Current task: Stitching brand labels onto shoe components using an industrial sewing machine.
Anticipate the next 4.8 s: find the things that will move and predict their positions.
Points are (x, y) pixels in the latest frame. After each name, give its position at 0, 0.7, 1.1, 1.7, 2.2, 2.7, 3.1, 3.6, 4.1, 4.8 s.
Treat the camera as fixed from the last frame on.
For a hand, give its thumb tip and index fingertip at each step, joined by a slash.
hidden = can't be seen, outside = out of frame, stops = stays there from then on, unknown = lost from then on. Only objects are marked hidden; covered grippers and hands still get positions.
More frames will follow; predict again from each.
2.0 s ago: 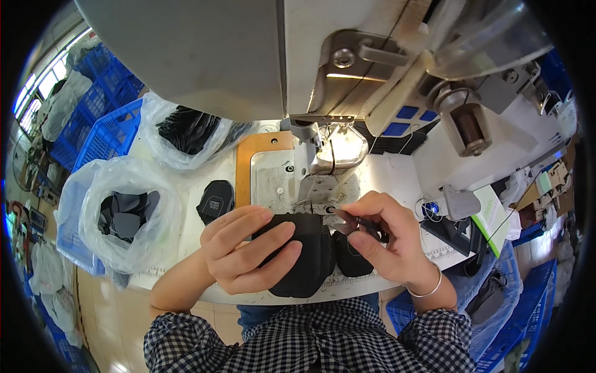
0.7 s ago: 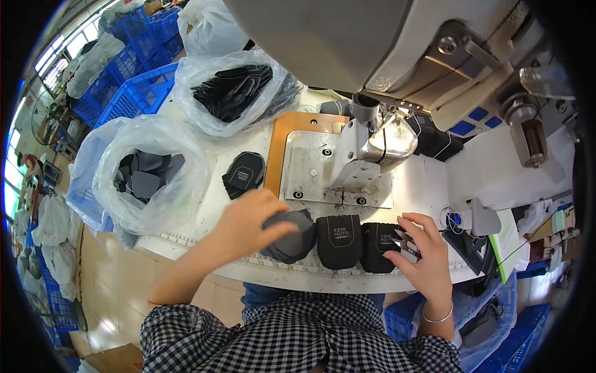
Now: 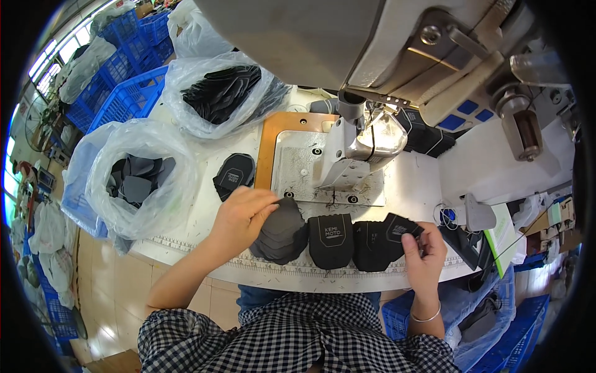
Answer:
metal thread snips: (422, 246) (416, 243) (412, 241) (405, 257) (400, 262) (403, 258) (399, 256) (387, 256) (392, 239) (393, 172)
black logo-printed shoe piece: (400, 231) (366, 235) (365, 240) (372, 237) (366, 241) (363, 242) (360, 244) (355, 251) (354, 230) (344, 159)
gray fabric lining piece: (282, 221) (323, 212) (316, 221) (306, 236) (303, 238) (302, 239) (303, 237) (301, 238) hidden hidden
left hand: (274, 210)/(274, 198) (340, 217)/(355, 205) (332, 234)/(357, 224) (342, 248)/(341, 233) (340, 247)/(329, 243) (335, 250)/(328, 243) (334, 245)/(326, 243) (334, 247)/(322, 242) (344, 230)/(343, 223) (340, 141)/(345, 137)
right hand: (403, 237)/(410, 229) (377, 243)/(382, 236) (372, 244)/(380, 241) (364, 253)/(379, 252) (356, 259)/(373, 255) (357, 256)/(374, 254) (354, 257)/(370, 255) (354, 258)/(358, 246) (364, 235)/(362, 232) (366, 168)/(354, 187)

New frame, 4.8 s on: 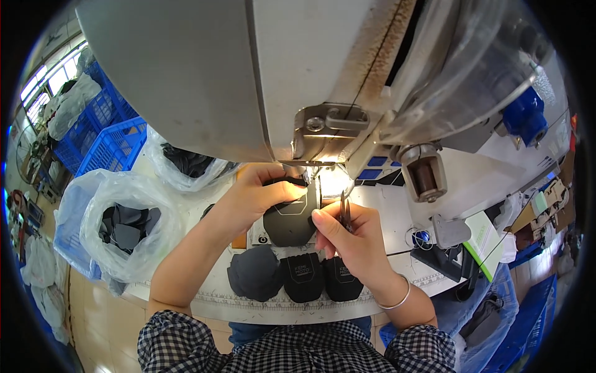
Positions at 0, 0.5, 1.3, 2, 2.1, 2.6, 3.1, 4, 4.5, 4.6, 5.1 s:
metal thread snips: (346, 213) (345, 214) (344, 213) (343, 213) (343, 213) (344, 217) (356, 242) (432, 248) (459, 230) stops
black logo-printed shoe piece: (291, 213) (290, 213) (289, 209) (288, 208) (288, 207) (289, 203) (287, 201) (287, 196) (288, 198) stops
left hand: (297, 190)/(303, 186) (296, 191)/(302, 184) (294, 183)/(298, 183) (299, 187)/(299, 185) (298, 187)/(298, 184) (295, 184)/(297, 179) (293, 184)/(295, 172) (292, 178)/(297, 172) (290, 178)/(296, 170) (289, 179)/(296, 171) (291, 184)/(296, 173)
right hand: (319, 213)/(313, 230) (319, 214)/(311, 228) (317, 212)/(309, 225) (318, 212)/(310, 226) (317, 212)/(311, 226) (317, 216)/(311, 227) (332, 240)/(323, 245) (424, 236)/(419, 240) (455, 221)/(460, 230) stops

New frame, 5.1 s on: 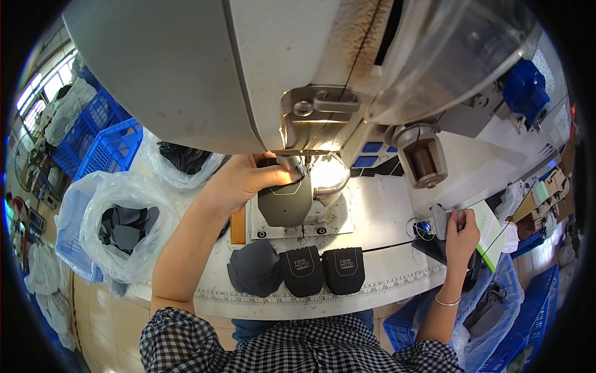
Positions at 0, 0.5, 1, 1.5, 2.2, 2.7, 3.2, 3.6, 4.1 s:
metal thread snips: (461, 221) (463, 239) (457, 239) (484, 250) (411, 263) (354, 220) (342, 209) stops
left hand: (287, 177)/(292, 165) (286, 175)/(291, 164) (290, 178)/(294, 166) (289, 176)/(292, 167) (285, 174)/(291, 162) (283, 191)/(287, 176) (283, 191)/(288, 173) (278, 183)/(282, 177) (293, 195)/(293, 186)
right hand: (457, 212)/(462, 222) (458, 221)/(459, 233) (453, 222)/(454, 230) (481, 233)/(476, 236) (400, 246)/(402, 252) (331, 222)/(323, 224) (315, 210)/(307, 222) (309, 208)/(308, 229) (310, 209)/(306, 228)

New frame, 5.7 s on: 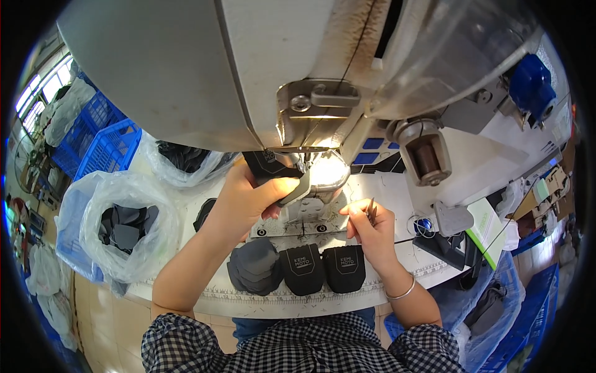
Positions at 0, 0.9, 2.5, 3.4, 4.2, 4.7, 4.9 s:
metal thread snips: (371, 214) (371, 215) (368, 214) (383, 220) (332, 208) (346, 225) (356, 218)
black logo-printed shoe piece: (277, 174) (264, 166) (262, 168) (262, 180) (279, 190) stops
right hand: (351, 210)/(344, 216) (352, 211)/(343, 217) (350, 211)/(342, 218) (358, 213)/(348, 217) (307, 210)/(304, 225) (325, 224)/(314, 228) (334, 218)/(323, 221)

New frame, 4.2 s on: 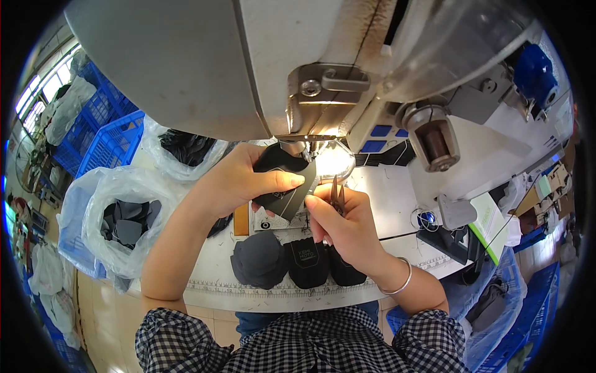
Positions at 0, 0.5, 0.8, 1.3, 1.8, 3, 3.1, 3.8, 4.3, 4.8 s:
metal thread snips: (337, 199) (350, 217) (360, 209) hidden hidden hidden (367, 212) (365, 210) (459, 218) (457, 210)
black logo-printed shoe piece: (284, 181) (284, 180) (284, 177) (283, 174) (282, 173) (286, 176) (286, 174) (283, 162) stops
left hand: (296, 180)/(296, 169) (296, 179)/(299, 170) (297, 175)/(298, 168) (292, 168)/(297, 155) (292, 162)/(296, 151) (302, 184)/(297, 173) (302, 180)/(299, 171) (293, 157)/(297, 151) stops
right hand: (312, 201)/(308, 216) (329, 216)/(318, 219) (338, 209)/(328, 213) unknown

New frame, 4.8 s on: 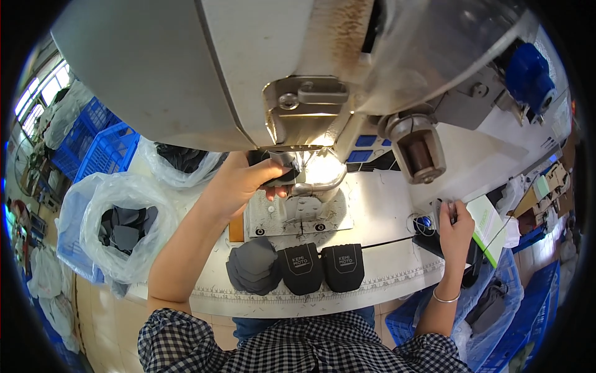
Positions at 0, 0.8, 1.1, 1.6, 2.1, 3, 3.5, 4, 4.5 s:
metal thread snips: (453, 214) (457, 231) (441, 236) (434, 238) (431, 240) (352, 258) (367, 231) (378, 253) (366, 264)
black logo-printed shoe piece: (277, 171) (275, 170) (278, 171) (278, 168) (280, 172) (281, 274) (282, 267) (210, 220) (209, 220)
left hand: (283, 166)/(290, 162) (283, 171)/(286, 161) (281, 162)/(287, 165) (276, 154)/(287, 159) (279, 156)/(290, 161) (270, 264)/(279, 259) (265, 252)/(269, 242) (212, 218)/(203, 211) (260, 259)/(248, 237)
right hand: (446, 206)/(452, 217) (449, 212)/(453, 223) (432, 219)/(437, 228) (423, 224)/(429, 231) (419, 225)/(426, 232) (340, 267)/(345, 245) (346, 234)/(352, 225) (364, 262)/(369, 234) (357, 267)/(365, 247)

